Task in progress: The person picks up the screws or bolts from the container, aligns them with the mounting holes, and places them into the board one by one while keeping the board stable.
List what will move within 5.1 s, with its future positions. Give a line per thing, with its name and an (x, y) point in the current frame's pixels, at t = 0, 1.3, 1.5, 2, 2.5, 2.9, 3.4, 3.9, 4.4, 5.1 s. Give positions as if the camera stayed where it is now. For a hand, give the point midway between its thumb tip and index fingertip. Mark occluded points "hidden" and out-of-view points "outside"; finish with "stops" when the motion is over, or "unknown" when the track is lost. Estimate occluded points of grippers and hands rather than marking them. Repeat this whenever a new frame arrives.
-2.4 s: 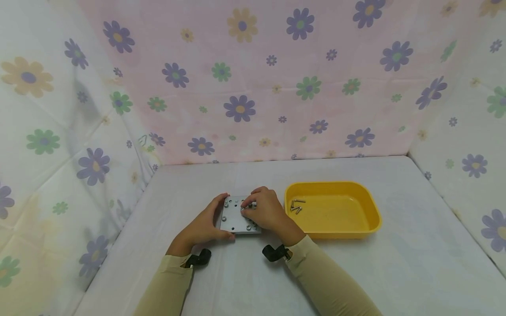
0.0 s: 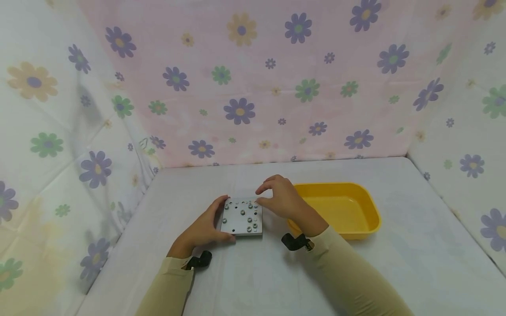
right hand: (251, 198) (276, 195) (281, 195) (289, 197) (291, 203) stops

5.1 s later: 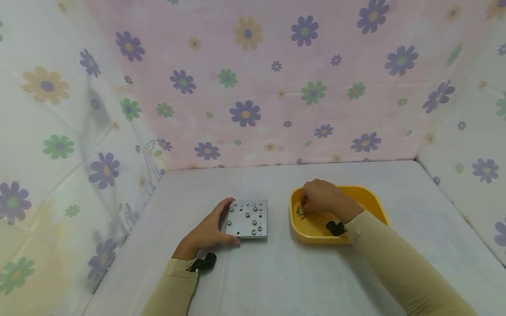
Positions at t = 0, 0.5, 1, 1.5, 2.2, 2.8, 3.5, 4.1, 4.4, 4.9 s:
thin silver screw: (302, 207) (301, 199) (299, 196) (292, 197) (278, 202) (265, 211) (254, 221) (244, 227) (241, 229) (240, 229)
right hand: (298, 208) (295, 200) (292, 195) (288, 194) (273, 202) (260, 210) (248, 219) (239, 225) (236, 227) (234, 227)

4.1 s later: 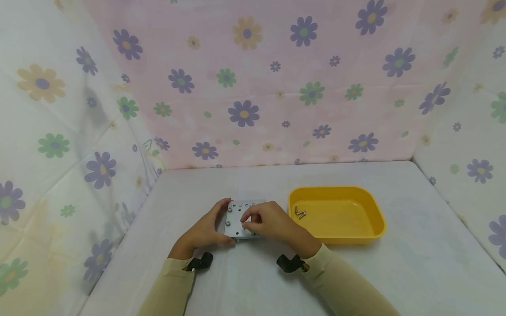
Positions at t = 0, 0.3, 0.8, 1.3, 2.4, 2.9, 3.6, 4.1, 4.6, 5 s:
right hand: (238, 225) (235, 227) (232, 227) (231, 229) (231, 233) (231, 233) (232, 232) (233, 225) (236, 220) (244, 214)

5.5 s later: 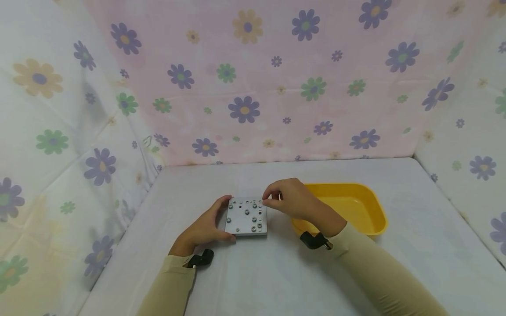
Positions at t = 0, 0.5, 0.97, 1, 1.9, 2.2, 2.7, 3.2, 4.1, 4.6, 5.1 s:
right hand: (258, 203) (272, 195) (284, 193) (285, 193) (294, 198) (293, 202) (291, 208) (291, 209) (294, 211) (293, 210) (291, 201)

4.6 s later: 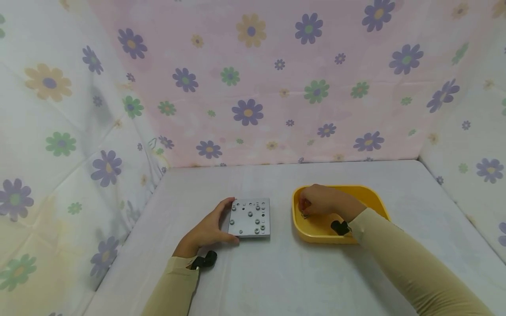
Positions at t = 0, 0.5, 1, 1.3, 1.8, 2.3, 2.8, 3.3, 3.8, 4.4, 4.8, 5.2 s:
small silver screw: (301, 209) (299, 204) (293, 196) (288, 197) (283, 196) (276, 202) (268, 207) (262, 211) stops
right hand: (296, 212) (295, 203) (289, 196) (283, 197) (276, 195) (270, 201) (262, 206) (256, 210) stops

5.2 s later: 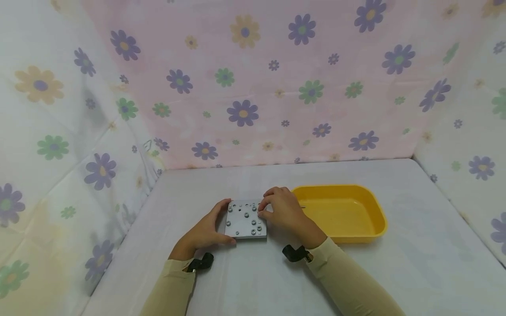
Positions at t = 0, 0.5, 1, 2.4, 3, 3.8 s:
right hand: (254, 213) (254, 214) (254, 215) (256, 212) (260, 201) (274, 198)

